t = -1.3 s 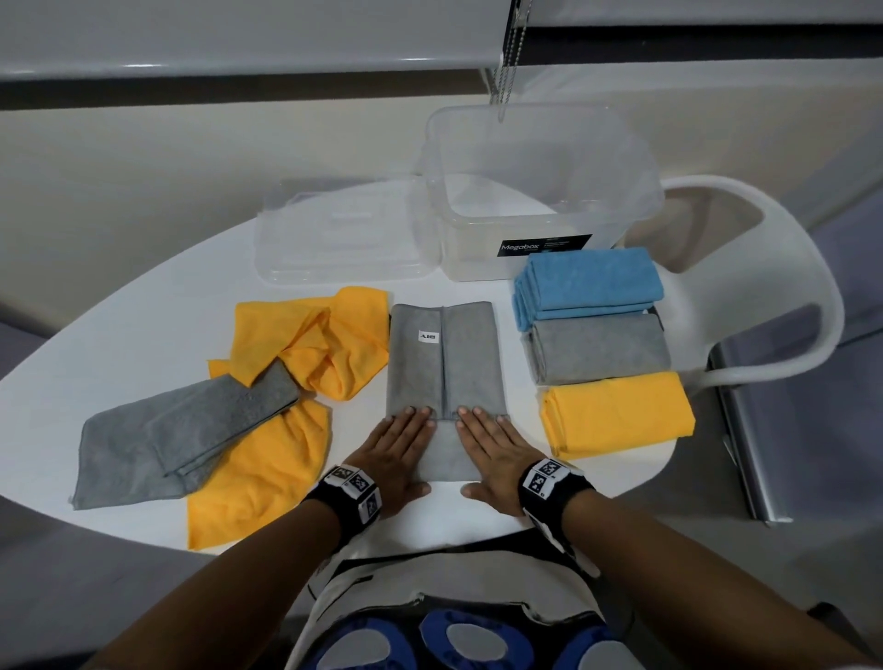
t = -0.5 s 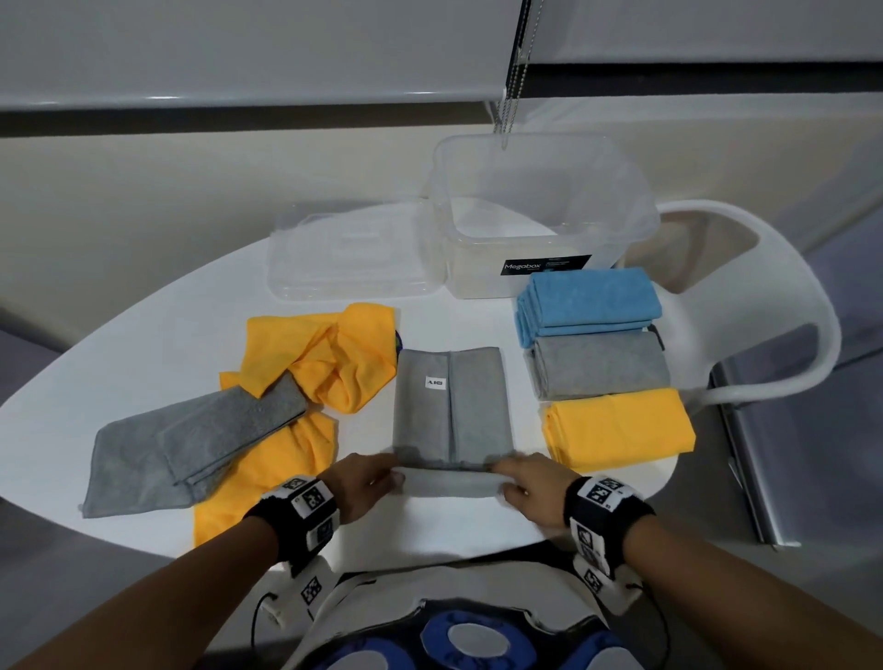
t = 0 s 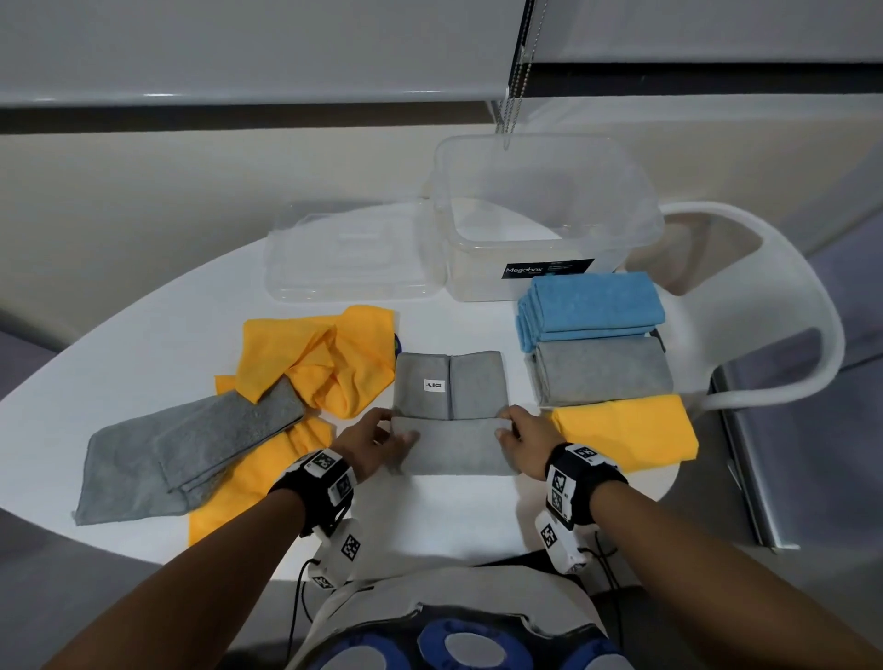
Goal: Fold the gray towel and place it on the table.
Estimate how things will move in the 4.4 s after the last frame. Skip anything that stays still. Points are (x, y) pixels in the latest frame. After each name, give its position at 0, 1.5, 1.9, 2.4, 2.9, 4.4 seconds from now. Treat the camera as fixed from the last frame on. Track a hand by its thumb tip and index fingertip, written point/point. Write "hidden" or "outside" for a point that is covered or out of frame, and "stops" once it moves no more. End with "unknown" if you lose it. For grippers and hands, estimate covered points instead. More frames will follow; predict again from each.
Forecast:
gray towel: (451, 414) (453, 421) (455, 417) (450, 413) (451, 416) (562, 362)
left hand: (410, 431)/(398, 421) (409, 397)/(405, 397) (413, 390)/(408, 396) (419, 385)/(416, 385) (439, 428)/(431, 386) (538, 342)/(522, 318)
right hand: (499, 427)/(500, 421) (502, 409)/(492, 396) (498, 395)/(488, 389) (461, 435)/(458, 388) (466, 440)/(468, 387) (604, 356)/(613, 329)

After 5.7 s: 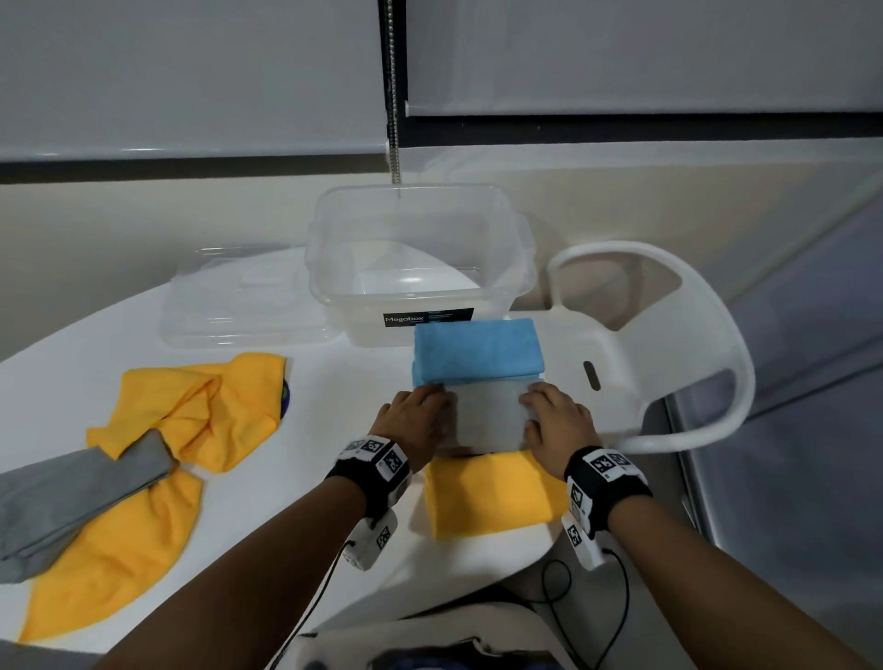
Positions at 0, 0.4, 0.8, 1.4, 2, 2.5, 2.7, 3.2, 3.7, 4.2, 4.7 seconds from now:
gray towel: (69, 501) (69, 501) (112, 485) (100, 483) (176, 421) (236, 351) (228, 371) (195, 302) (288, 473) (291, 478) (296, 477)
left hand: (444, 426)/(450, 393) (308, 438)/(324, 429) (88, 496)/(74, 460) (81, 508)/(72, 505) (44, 408)/(40, 385) outside outside outside (111, 533)/(116, 556) (120, 528)/(121, 545) (133, 505)/(123, 511)
right hand: (531, 424)/(522, 398) (406, 423)/(397, 423) (176, 479)/(171, 469) (162, 489)/(163, 495) (156, 388)/(144, 373) (319, 329)/(323, 332) (347, 360)/(349, 367) (343, 242)/(351, 248) (371, 514)/(379, 520) (383, 506)/(382, 511) (384, 490)/(387, 487)

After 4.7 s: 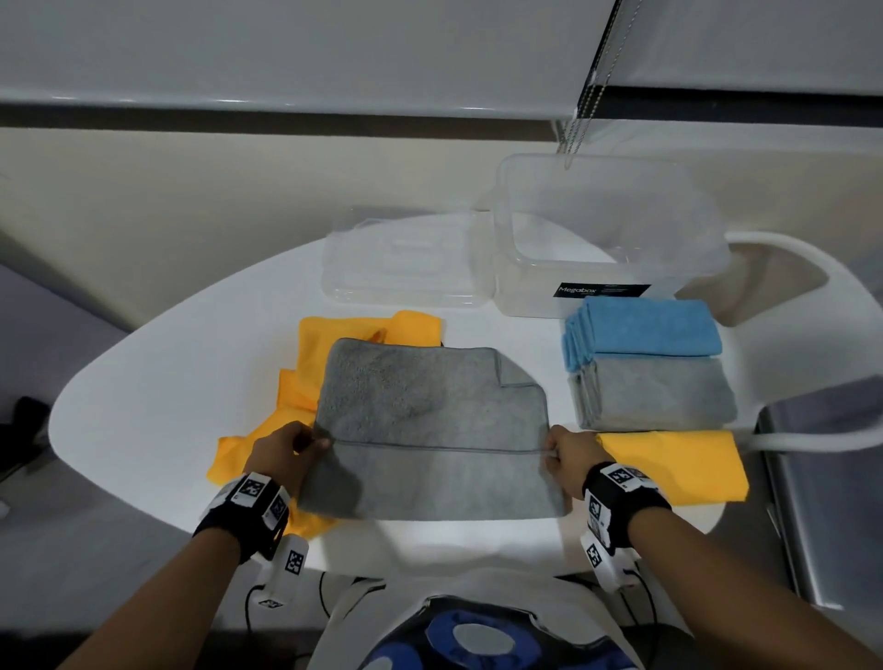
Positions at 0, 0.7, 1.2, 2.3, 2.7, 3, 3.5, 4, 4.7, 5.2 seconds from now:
gray towel: (432, 434) (428, 430) (435, 442) (431, 458) (432, 461) stops
left hand: (326, 439)/(315, 443) (342, 345)/(335, 317) (330, 381)/(340, 377) (322, 487)/(308, 458) (301, 531)/(303, 503) (309, 518)/(306, 498) (315, 438)/(306, 442) (311, 452)/(305, 449) (404, 465)/(396, 421) (374, 461)/(342, 411)
right hand: (550, 453)/(553, 451) (500, 404)/(487, 370) (542, 403)/(530, 404) (536, 499)/(551, 453) (561, 518)/(556, 479) (557, 521)/(557, 481) (538, 445)/(555, 443) (559, 454)/(565, 444) (459, 495)/(450, 432) (477, 502)/(507, 413)

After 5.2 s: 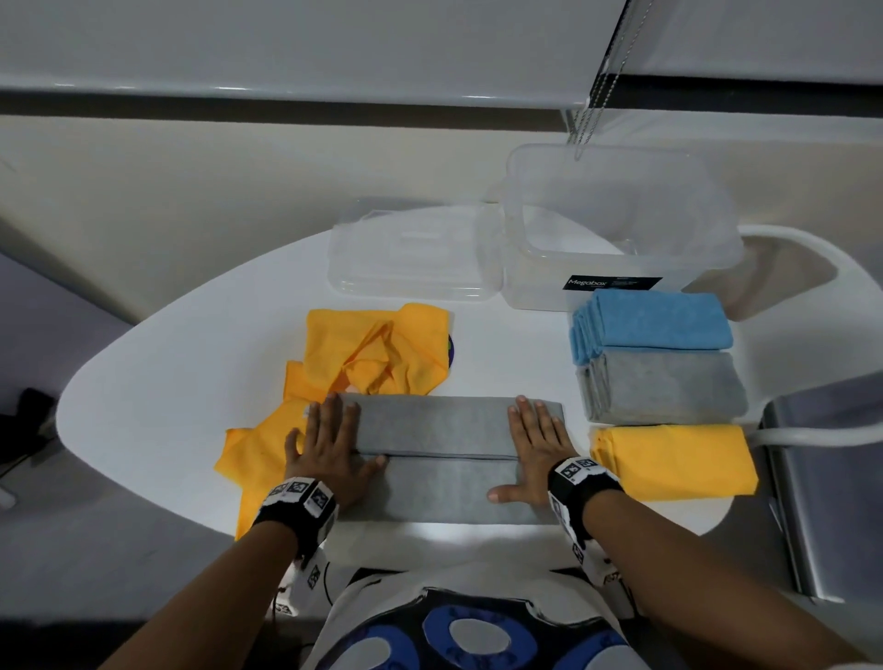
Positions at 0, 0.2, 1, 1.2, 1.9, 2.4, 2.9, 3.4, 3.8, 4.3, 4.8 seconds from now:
gray towel: (439, 459) (441, 457) (461, 455) (466, 452) (498, 430) (496, 428) (496, 428) (496, 419) (496, 425) (496, 420) (493, 419)
left hand: (383, 453)/(350, 403) (332, 426)/(302, 413) (358, 395)/(352, 383) (370, 386)/(365, 365) (487, 380)/(492, 362) (454, 459)/(466, 421) (433, 560)/(456, 518) (453, 493)/(455, 482) (434, 480)/(434, 491) (454, 472)/(443, 462) (434, 453)/(424, 441)
right hand: (486, 495)/(516, 406) (487, 494)/(516, 407) (508, 506)/(520, 424) (511, 504)/(522, 435) (536, 503)/(532, 466) (571, 515)/(527, 467) (582, 522)/(536, 504) (565, 501)/(546, 496) (568, 496)/(546, 473) (544, 451)/(546, 449) (545, 448)/(553, 418)

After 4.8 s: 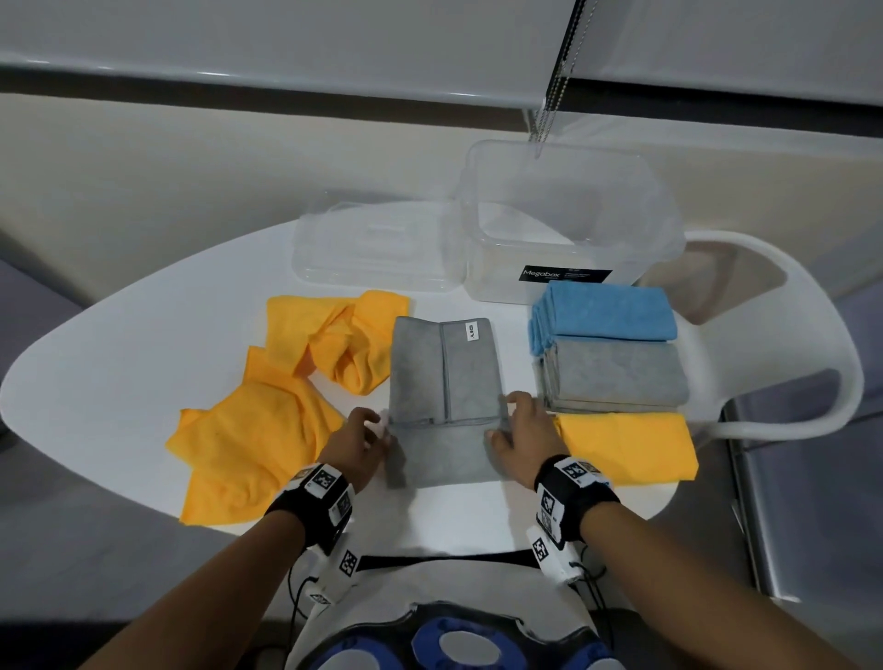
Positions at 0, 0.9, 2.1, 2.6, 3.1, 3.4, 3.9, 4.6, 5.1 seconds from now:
gray towel: (446, 403) (449, 400) (446, 406) (452, 439) (451, 424) (438, 422) (449, 423) (459, 433) (612, 346)
left hand: (385, 436)/(377, 425) (402, 471)/(418, 440) (428, 467)/(426, 408) (409, 463)/(420, 438) (411, 408)/(397, 397) (410, 406)/(397, 382) (433, 429)/(427, 389) (420, 427)/(411, 409) (560, 332)/(557, 314)
right hand: (495, 432)/(505, 403) (497, 469)/(476, 435) (474, 465)/(454, 416) (495, 470)/(480, 456) (496, 405)/(492, 397) (458, 429)/(449, 388) (465, 438)/(468, 392) (488, 457)/(487, 428) (655, 339)/(674, 324)

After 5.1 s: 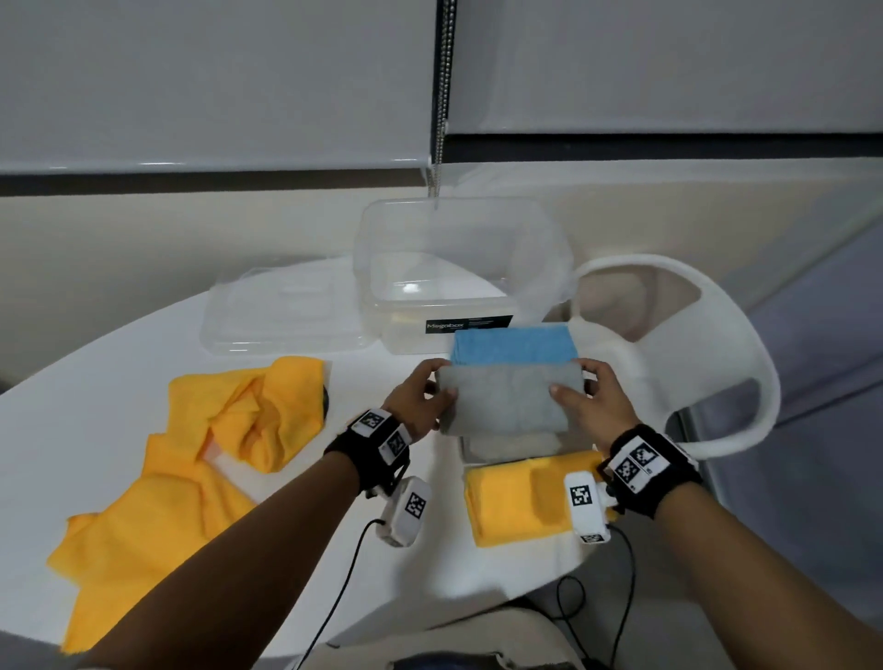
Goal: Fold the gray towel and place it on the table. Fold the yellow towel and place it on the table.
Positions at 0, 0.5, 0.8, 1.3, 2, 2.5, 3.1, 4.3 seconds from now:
gray towel: (509, 398) (552, 404) (551, 409) (544, 415) (475, 428) stops
yellow towel: (251, 412) (251, 412) (251, 412) (251, 412) (261, 409) (257, 408) (260, 464) (278, 393)
left hand: (456, 389)/(453, 370) (483, 402)/(464, 380) (490, 421)/(485, 384) (500, 428)/(491, 388) (243, 449)/(241, 419) (229, 433)/(234, 420) (157, 351)/(166, 344) (67, 267)/(73, 264)
right hand: (552, 384)/(571, 366) (580, 399)/(600, 372) (570, 412)/(563, 381) (561, 423)/(559, 390) (333, 451)/(325, 434) (270, 435)/(266, 396) (248, 376)/(238, 359) (373, 283)/(384, 285)

